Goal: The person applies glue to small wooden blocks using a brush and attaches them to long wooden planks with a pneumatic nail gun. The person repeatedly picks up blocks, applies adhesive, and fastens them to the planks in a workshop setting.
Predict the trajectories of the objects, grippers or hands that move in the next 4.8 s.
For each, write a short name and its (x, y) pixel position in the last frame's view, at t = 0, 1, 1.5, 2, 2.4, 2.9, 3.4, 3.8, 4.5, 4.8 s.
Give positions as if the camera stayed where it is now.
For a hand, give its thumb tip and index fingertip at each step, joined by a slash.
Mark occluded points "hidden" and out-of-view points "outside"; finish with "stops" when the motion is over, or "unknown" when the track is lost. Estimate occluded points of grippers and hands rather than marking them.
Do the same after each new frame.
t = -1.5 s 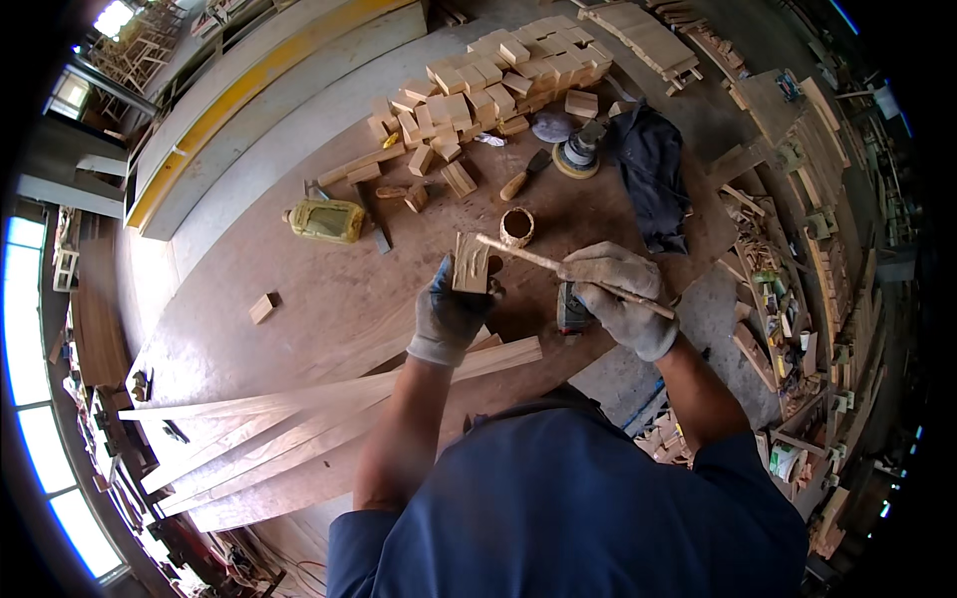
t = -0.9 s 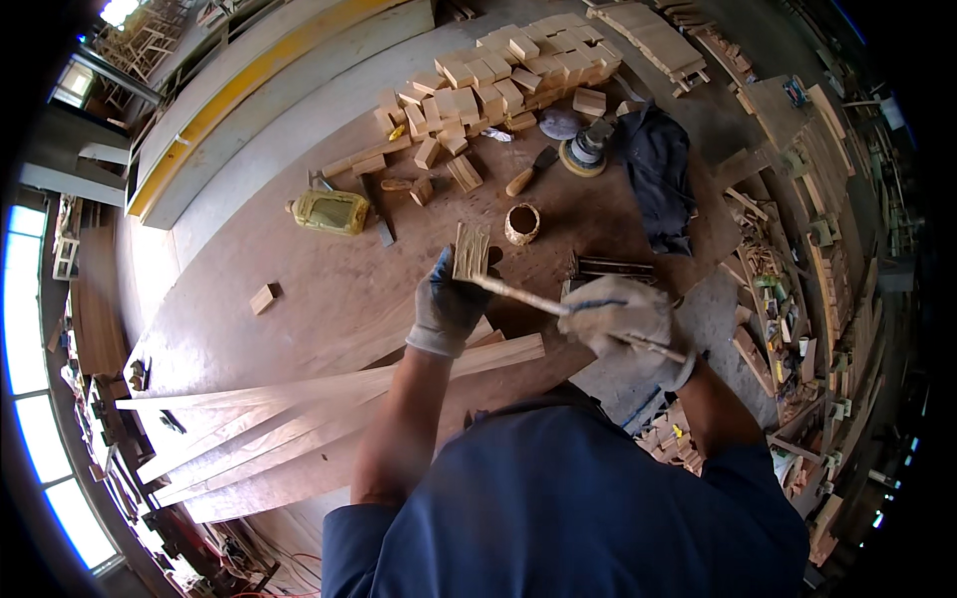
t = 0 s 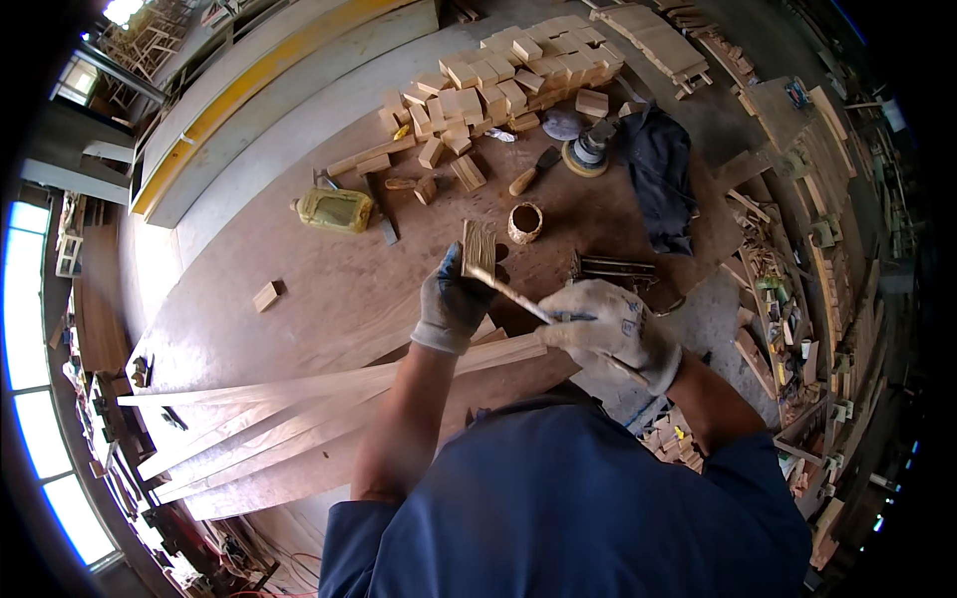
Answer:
wooden glue stick: (550, 320) (588, 254) (609, 235) (567, 203) stops
small wooden block: (478, 250) (476, 259) (469, 258) (464, 328) (493, 344) (499, 337) (504, 336) (510, 336) stops
long wooden plank: (329, 386) (329, 386) (329, 386) (329, 386) (343, 382) (345, 371) (349, 371) (353, 371) stops
left hand: (452, 245)/(481, 238) (450, 253)/(482, 240) (439, 254)/(473, 247) (472, 340)/(474, 313) (494, 361)/(495, 332) (495, 350)/(500, 325) (502, 347)/(508, 322) (504, 351)/(508, 320) (502, 347)/(503, 329) (505, 343)/(504, 331)
right hand: (569, 337)/(549, 335) (598, 257)/(585, 248) (614, 239)/(601, 232) (537, 233)/(545, 232) (528, 361)/(525, 329) (510, 351)/(508, 319) (516, 353)/(513, 326) (521, 356)/(521, 329) (512, 350)/(518, 339) (513, 349)/(516, 339)

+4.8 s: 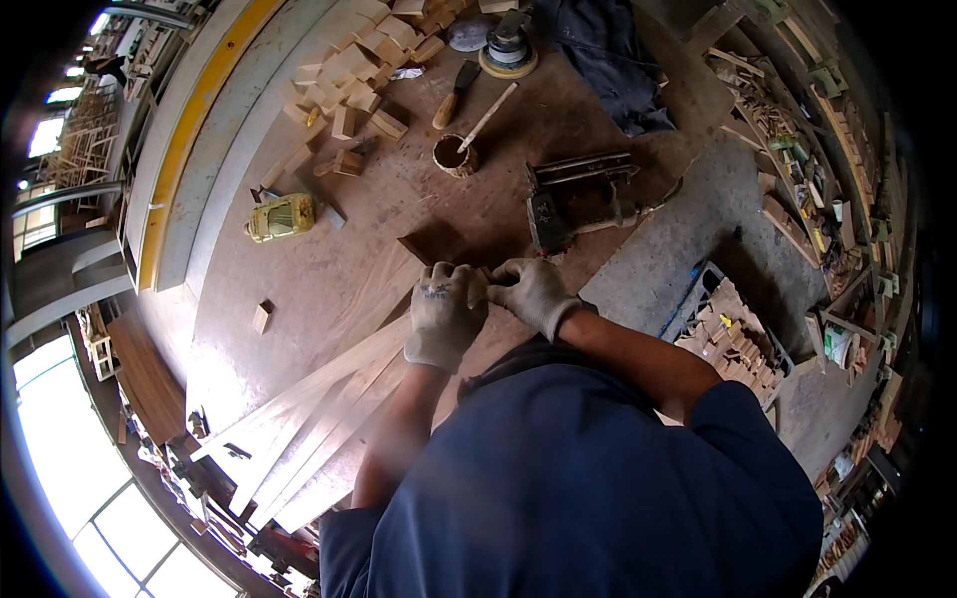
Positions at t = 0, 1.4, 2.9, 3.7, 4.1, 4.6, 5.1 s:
pneumatic nail gun: (576, 203) (573, 207) (550, 255) (559, 240) (541, 200) (460, 218) (443, 233)
left hand: (475, 292)/(470, 279) (477, 290)/(475, 277) (477, 298)/(474, 271) (479, 286)/(479, 280) (489, 291)/(477, 257) (504, 245)/(500, 239) (514, 249)/(504, 238)
right hand: (489, 294)/(493, 281) (580, 228)/(570, 189) (568, 274)/(553, 261) (571, 262)/(557, 250) (548, 238)/(532, 224) (459, 262)/(449, 255) (435, 265)/(435, 245)

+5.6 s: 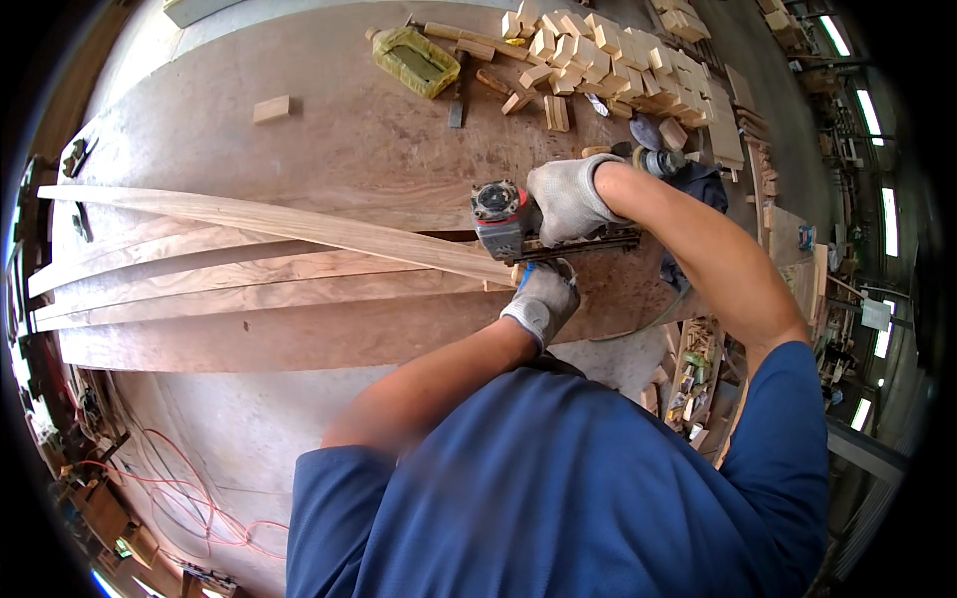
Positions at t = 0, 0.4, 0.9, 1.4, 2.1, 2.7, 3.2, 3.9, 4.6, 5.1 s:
pneumatic nail gun: (517, 221) (510, 224) (505, 225) (534, 203) (714, 260) (742, 274) (602, 297) (593, 307) stops
left hand: (563, 287)/(557, 273) (565, 284)/(559, 269) (558, 289)/(557, 276) (562, 280)/(555, 278) (627, 322)/(622, 307) (602, 322)/(597, 312) (410, 83)/(406, 75) (408, 80)/(404, 81) (400, 72)/(407, 64) (395, 55)/(398, 44)
right hand: (555, 240)/(564, 226) (551, 239)/(559, 229) (547, 240)/(555, 226) (573, 227)/(577, 207) (706, 275)/(703, 255) (741, 285)/(736, 267) (600, 306)/(604, 299) (594, 321)/(598, 311) (594, 316)/(599, 310) (591, 314)/(598, 307)

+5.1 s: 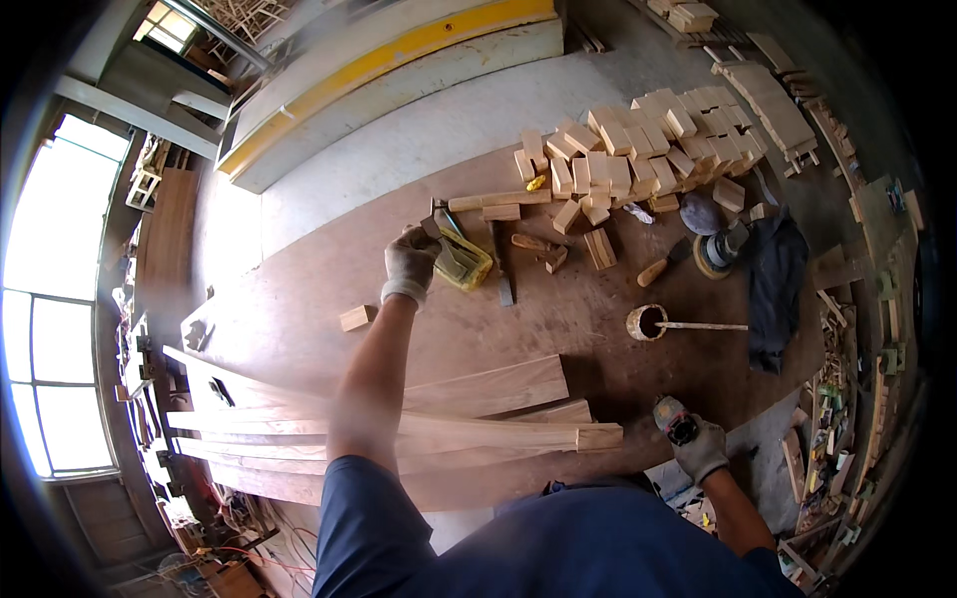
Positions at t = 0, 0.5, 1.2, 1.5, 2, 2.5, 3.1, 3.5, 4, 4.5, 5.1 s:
pneumatic nail gun: (676, 422) (674, 418) (694, 401) (717, 390) (709, 389) (708, 392) (701, 388) (718, 372) (732, 350) (713, 372) (702, 374)
strip of nails: (435, 232) (430, 238) (538, 335) (638, 379) (666, 372) (667, 372) (660, 364) (686, 349) (695, 324) hidden hidden
left hand: (436, 243)/(434, 231) (417, 232)/(419, 227) (532, 331)/(540, 327) (635, 373)/(635, 373) (669, 376)/(659, 369) (662, 370)/(645, 360) (659, 355)/(658, 370) (653, 357)/(651, 349) (614, 461)/(643, 437) (649, 451)/(679, 432) (642, 459)/(660, 441)
right hand: (676, 435)/(684, 424) (675, 432)/(683, 423) (682, 421)/(691, 407) (718, 395)/(713, 384) (706, 394)/(707, 391) (707, 395)/(702, 390) (699, 396)/(698, 392) (723, 369)/(714, 367) (735, 346)/(723, 342) (703, 393)/(695, 382) (691, 403)/(687, 383)

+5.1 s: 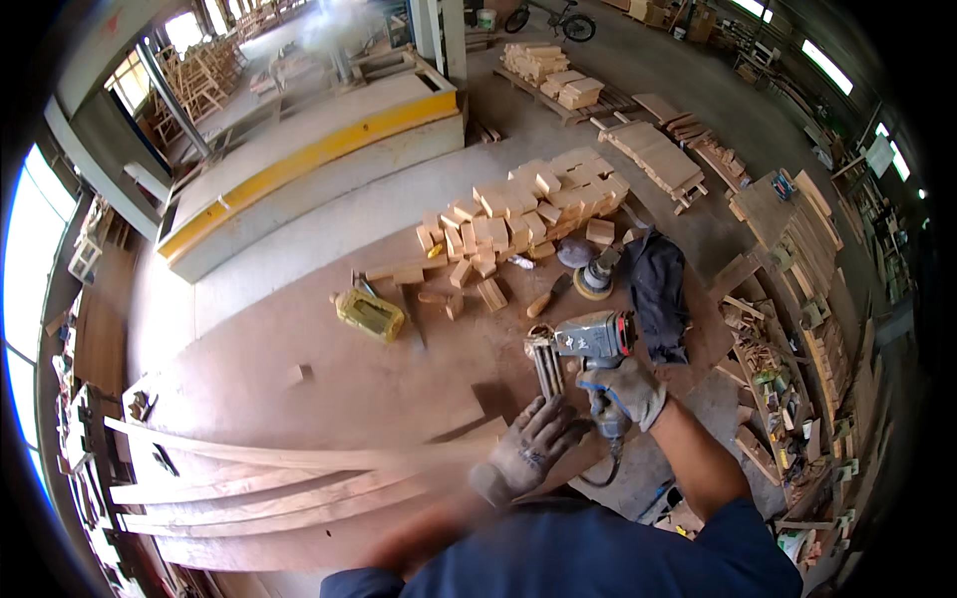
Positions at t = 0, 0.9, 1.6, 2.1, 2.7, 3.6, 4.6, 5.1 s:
pneumatic nail gun: (588, 354) (515, 398) (491, 407) (476, 416) (473, 420) (517, 389) (594, 423) (594, 419)
long wooden plank: (308, 459) (308, 459) (308, 459) (308, 459) (308, 459) (308, 459) (350, 457) (350, 459)
left hand: (563, 446)/(573, 423) (565, 431)/(560, 431) (562, 439)/(561, 425) (569, 436)/(566, 426) (562, 435)/(559, 422) (531, 430)/(528, 423) (509, 455)/(508, 428) (506, 457)/(505, 435)
right hand: (585, 379)/(578, 367) (542, 419)/(532, 413) (520, 417)/(531, 402) (507, 422)/(515, 407) (504, 423)/(509, 408) (542, 412)/(542, 399) (588, 451)/(598, 416) (594, 447)/(598, 411)

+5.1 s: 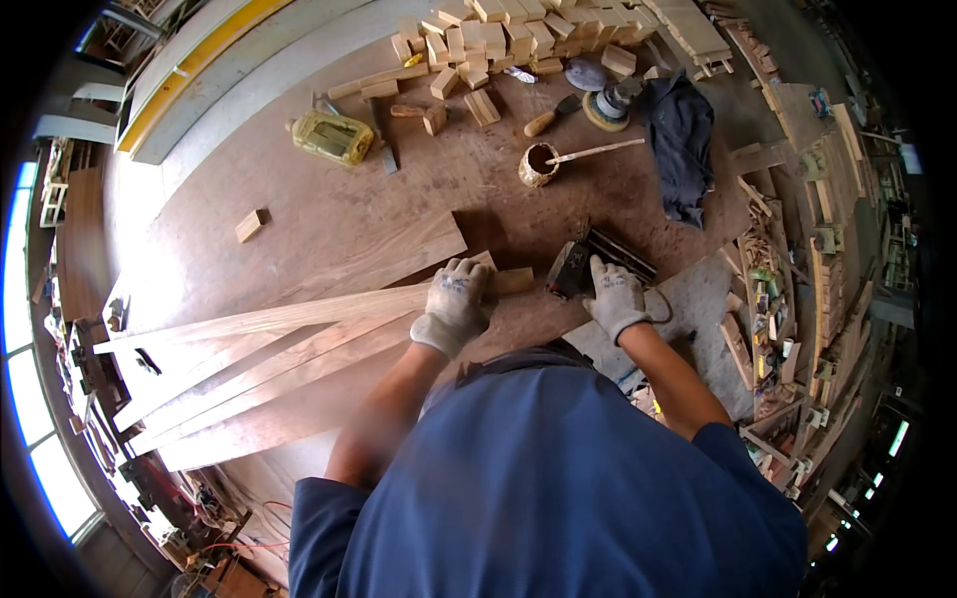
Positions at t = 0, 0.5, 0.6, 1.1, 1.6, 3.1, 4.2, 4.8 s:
small wooden block: (513, 280) (505, 281) (506, 279) (518, 273) (588, 292) hidden hidden hidden
long wooden plank: (311, 312) (299, 315) (296, 316) (243, 332) (253, 346) (232, 488) (514, 479) (278, 411)
left hand: (490, 302)/(489, 274) (433, 311)/(415, 277) (412, 322)/(388, 296) (420, 334)/(395, 318) (288, 335)/(306, 341) outside (496, 513)/(500, 469) (298, 406)/(308, 389)
right hand: (589, 299)/(597, 257) (520, 297)/(516, 265) (519, 296)/(516, 265) (524, 291)/(520, 267) (589, 309)/(585, 277) (525, 408)/(528, 362) (694, 296)/(678, 291) (732, 296)/(711, 286)

